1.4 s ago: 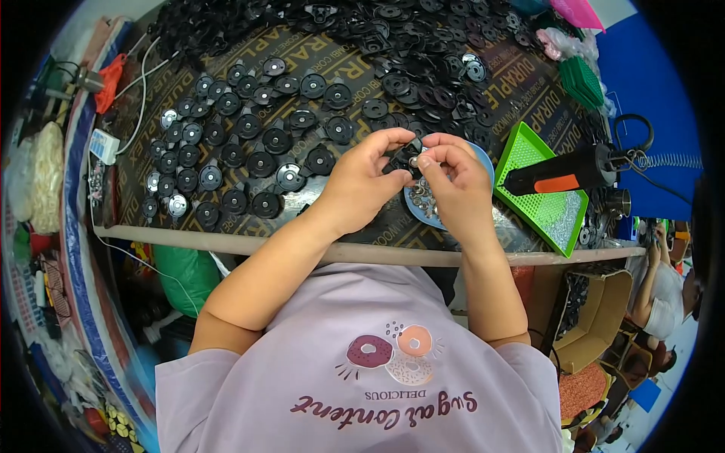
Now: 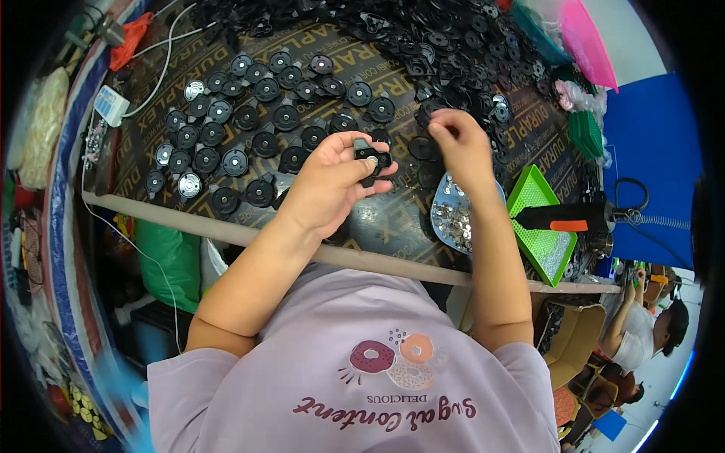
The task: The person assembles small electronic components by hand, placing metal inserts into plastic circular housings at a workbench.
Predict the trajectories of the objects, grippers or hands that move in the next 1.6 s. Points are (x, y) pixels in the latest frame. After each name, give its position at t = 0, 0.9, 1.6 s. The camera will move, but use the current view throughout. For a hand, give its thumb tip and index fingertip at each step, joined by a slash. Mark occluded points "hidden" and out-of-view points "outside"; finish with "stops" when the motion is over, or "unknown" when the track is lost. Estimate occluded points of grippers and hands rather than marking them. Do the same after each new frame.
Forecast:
black plastic housing base: (370, 162) (392, 182) (396, 188)
black round plastic disc: (431, 116) (400, 176) (401, 187)
left hand: (373, 161)/(372, 139) (383, 171)/(403, 154) (391, 183)/(411, 162)
right hand: (433, 128)/(432, 127) (417, 195)/(417, 187) (398, 214)/(409, 165)

